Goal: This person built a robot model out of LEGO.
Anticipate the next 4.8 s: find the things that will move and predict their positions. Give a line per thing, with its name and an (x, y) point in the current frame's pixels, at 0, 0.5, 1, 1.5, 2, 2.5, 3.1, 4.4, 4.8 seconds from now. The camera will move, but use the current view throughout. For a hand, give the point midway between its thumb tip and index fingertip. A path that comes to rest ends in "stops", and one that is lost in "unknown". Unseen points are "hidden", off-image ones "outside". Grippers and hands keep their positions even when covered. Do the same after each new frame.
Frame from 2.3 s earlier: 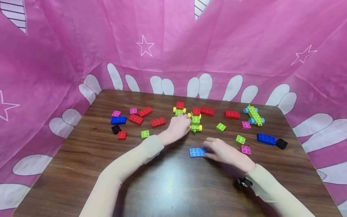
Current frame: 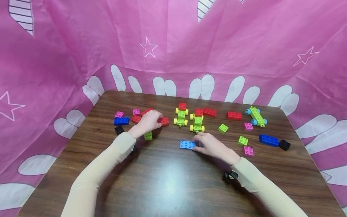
red 2x4 brick: (163, 122) (171, 129) (176, 138) (179, 140) (180, 141) stops
left hand: (166, 122) (174, 129) (180, 139) (183, 141) (184, 143) (184, 142) (185, 143) (187, 144) (189, 145)

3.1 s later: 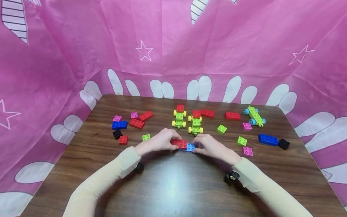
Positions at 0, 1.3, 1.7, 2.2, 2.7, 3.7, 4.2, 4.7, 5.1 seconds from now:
right hand: (195, 150) (196, 150) (196, 150) (196, 150) (196, 151) (195, 150) (205, 128) (214, 110) (212, 114)

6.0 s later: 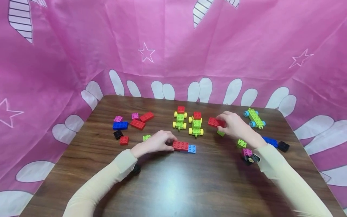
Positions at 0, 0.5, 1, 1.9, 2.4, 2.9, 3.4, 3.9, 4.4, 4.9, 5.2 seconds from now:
red 2x4 brick: (216, 122) (209, 136) (199, 146) (196, 147) stops
right hand: (222, 124) (213, 138) (202, 148) (200, 149) (199, 149) stops

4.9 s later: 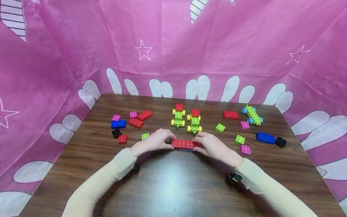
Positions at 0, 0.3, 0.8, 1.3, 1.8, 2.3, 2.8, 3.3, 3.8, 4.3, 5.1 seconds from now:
left hand: (178, 145) (178, 145) (179, 146) (180, 145) (181, 145) (181, 146) (181, 146) (182, 146) (181, 146) (180, 139) (181, 106)

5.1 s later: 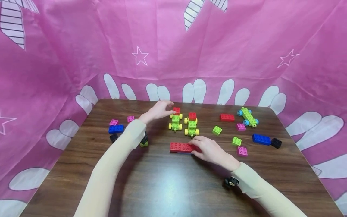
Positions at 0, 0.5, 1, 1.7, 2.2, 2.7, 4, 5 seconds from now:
light blue flat plate: (184, 153) (184, 153) (184, 152) (185, 154) (187, 152) (190, 136) (183, 122) (181, 120)
red 2x4 brick: (177, 147) (177, 147) (177, 147) (178, 149) (180, 147) (183, 130) (176, 116) (174, 115)
red 2x4 brick: (192, 148) (191, 148) (192, 148) (192, 150) (195, 148) (198, 131) (191, 117) (188, 114)
green car base with yellow wheels and red brick: (176, 119) (176, 120) (174, 123) (172, 127) stops
left hand: (178, 109) (179, 111) (178, 114) (175, 118) stops
right hand: (193, 150) (192, 150) (192, 150) (193, 151) (196, 149) (200, 133) (192, 117) (189, 115)

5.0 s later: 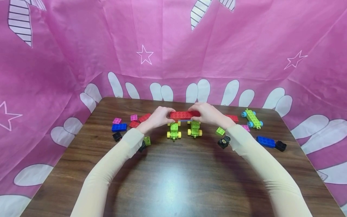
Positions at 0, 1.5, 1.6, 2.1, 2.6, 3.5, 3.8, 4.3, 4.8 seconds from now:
right hand: (193, 116) (201, 112) (201, 112) (202, 115) (203, 119) stops

